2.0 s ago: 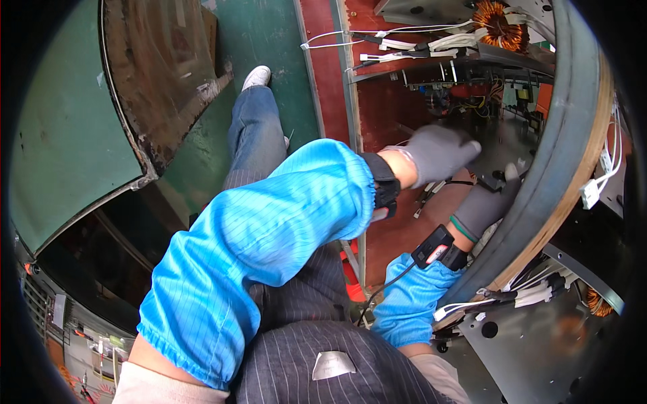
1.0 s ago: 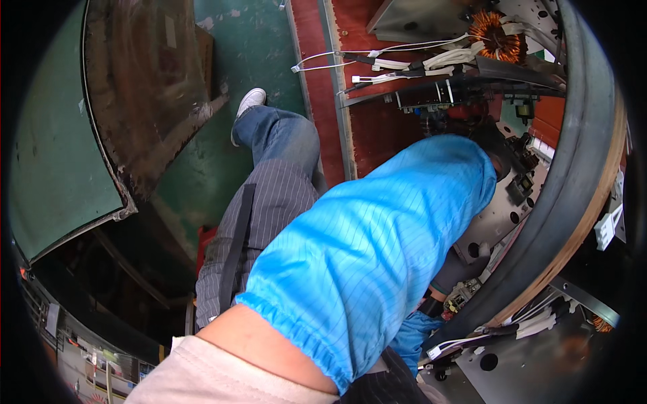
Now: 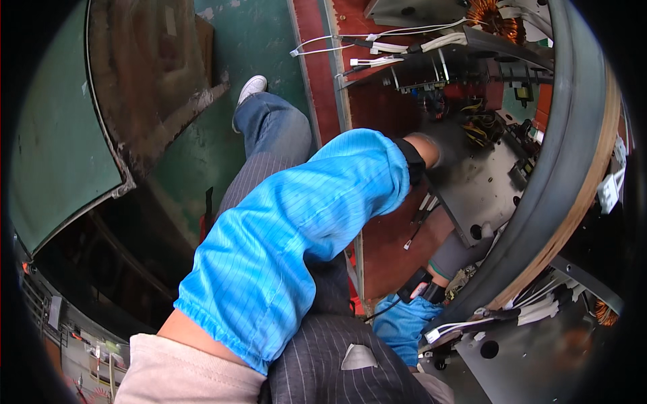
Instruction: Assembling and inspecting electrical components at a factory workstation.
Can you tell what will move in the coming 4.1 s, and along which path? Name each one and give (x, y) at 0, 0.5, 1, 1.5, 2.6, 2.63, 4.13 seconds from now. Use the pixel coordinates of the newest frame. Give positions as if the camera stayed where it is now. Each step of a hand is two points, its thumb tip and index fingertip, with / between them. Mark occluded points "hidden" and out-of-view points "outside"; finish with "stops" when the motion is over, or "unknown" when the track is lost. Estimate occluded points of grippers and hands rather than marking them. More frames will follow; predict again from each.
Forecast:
metal chassis plate with circuit boards and wires: (485, 182) (484, 149) (490, 149) (494, 177) (496, 195) (498, 206) (472, 133)
left hand: (469, 151)/(470, 144) (417, 152)/(422, 137) (422, 156)/(419, 146) (502, 158)/(501, 138) (518, 162)/(519, 154) (520, 168)/(521, 158) (390, 130)/(393, 124)
right hand: (476, 218)/(482, 211) (499, 177)/(512, 168) (502, 172)/(512, 165) unknown

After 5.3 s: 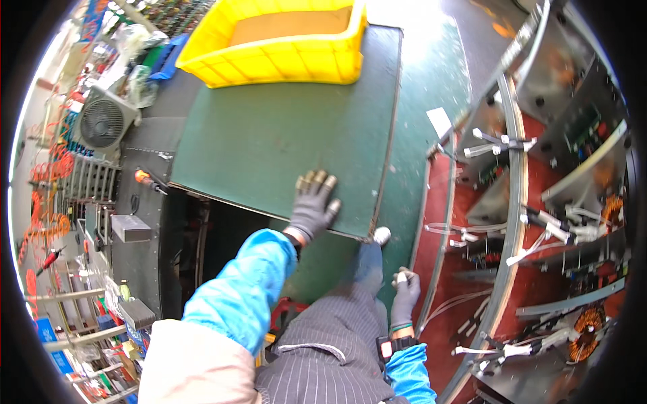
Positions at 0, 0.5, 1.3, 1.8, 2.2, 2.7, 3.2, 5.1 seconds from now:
left hand: (339, 202)/(334, 177) (337, 204)/(332, 180) (347, 206)/(342, 183) (277, 207)/(270, 186) (162, 256)/(154, 256) (160, 254)/(154, 255) (156, 255)/(148, 254) unknown
right hand: (404, 276)/(403, 274) (344, 223)/(349, 218) (349, 216)/(353, 210) (361, 212)/(365, 207) (365, 202)/(370, 197) (236, 241)/(238, 238) (281, 221)/(287, 214) (312, 204)/(314, 193)

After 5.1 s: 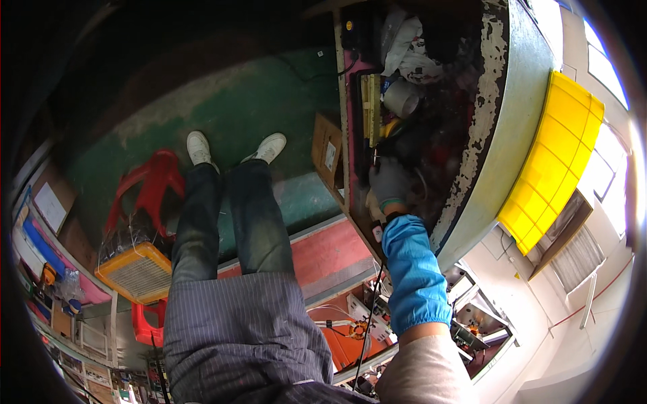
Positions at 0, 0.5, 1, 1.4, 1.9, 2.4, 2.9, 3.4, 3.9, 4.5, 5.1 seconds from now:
right hand: (376, 168)/(386, 161) (403, 119)/(417, 114) (401, 116)/(412, 117) (388, 153)/(396, 151) unknown

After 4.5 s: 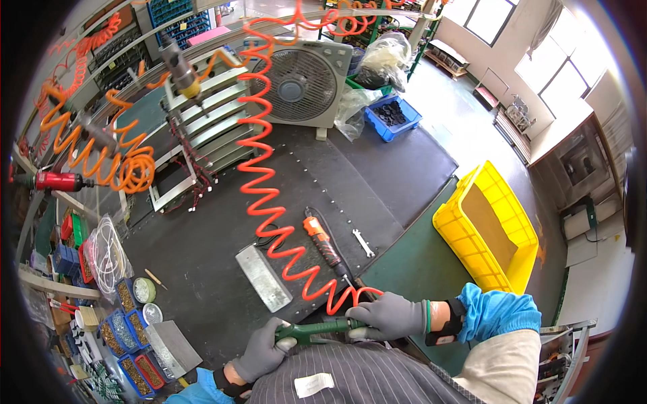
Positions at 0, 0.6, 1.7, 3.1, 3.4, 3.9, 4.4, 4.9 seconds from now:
green air blow gun: (308, 330) (469, 236) (462, 257) (285, 184) (286, 185) (306, 203) (373, 257) (414, 284)
red-orange coiled air hose: (258, 182) (296, 187) (225, 122) (225, 110) (229, 100) (238, 98) (271, 119) (280, 147)
left hand: (296, 340)/(288, 328) (363, 88)/(359, 81) (321, 56)/(313, 61) (283, 197)/(282, 199) (278, 198)/(281, 202) (293, 212)/(295, 215) (356, 261)/(353, 261) (411, 297)/(401, 298)
right hand: (356, 338)/(352, 317) (459, 263)/(448, 244) (450, 272)/(440, 264) (359, 307)/(354, 293) (385, 343)/(383, 335) (373, 351)/(372, 343) (374, 357)/(371, 350) (389, 356)/(392, 349)

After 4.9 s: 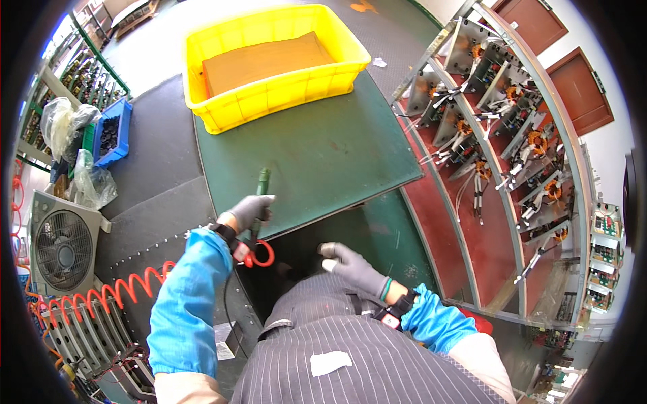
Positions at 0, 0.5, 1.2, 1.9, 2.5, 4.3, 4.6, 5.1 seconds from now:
green air blow gun: (262, 192) (288, 197) (271, 182) (289, 165) (216, 203) (123, 255) (127, 220) (125, 235)
red-orange coiled air hose: (99, 298) (95, 296) (82, 306) (78, 306) (75, 314) (86, 321) (92, 311) (86, 323)
left hand: (275, 201)/(273, 212) (280, 195)/(267, 200) (224, 80)/(218, 81) (231, 74)/(227, 75) (214, 153)/(195, 137) (125, 255)/(130, 253) (129, 216)/(134, 216) (130, 230)/(135, 230)
right hand: (324, 266)/(324, 251) (286, 218)/(277, 211) (265, 195)/(263, 194) (280, 175)/(279, 176) (214, 219)/(209, 220) (248, 240)/(248, 238) (253, 241)/(251, 238) (261, 243)/(259, 241)

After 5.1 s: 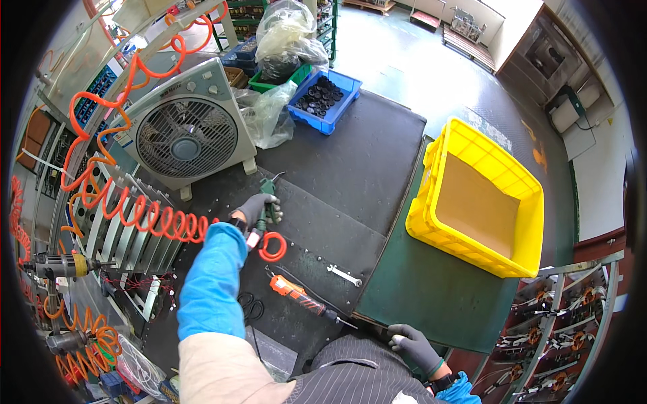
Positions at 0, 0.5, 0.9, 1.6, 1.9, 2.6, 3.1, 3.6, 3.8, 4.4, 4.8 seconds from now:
green air blow gun: (266, 195) (281, 258) (356, 239) (448, 286) (373, 376) outside (163, 384) (164, 365) (170, 356) (180, 352) (184, 353)
red-orange coiled air hose: (142, 212) (136, 218) (171, 223) (240, 245) (233, 339) (211, 370) (171, 334) (171, 322) (173, 321) (193, 334) (177, 313)
left hand: (276, 198)/(280, 202) (282, 270)/(288, 277) (361, 244)/(360, 250) (451, 300)/(438, 283) (393, 381)/(371, 363) outside (164, 382)/(167, 380) (165, 363)/(166, 361) (173, 356)/(175, 355) (187, 355)/(186, 351) (191, 359)/(192, 352)
right hand: (397, 338)/(391, 330) (392, 335)/(385, 326) (400, 333)/(393, 323) (427, 331)/(431, 308) (381, 374)/(378, 366) outside outside outside outside (166, 322)/(156, 305) (171, 296)/(157, 282)

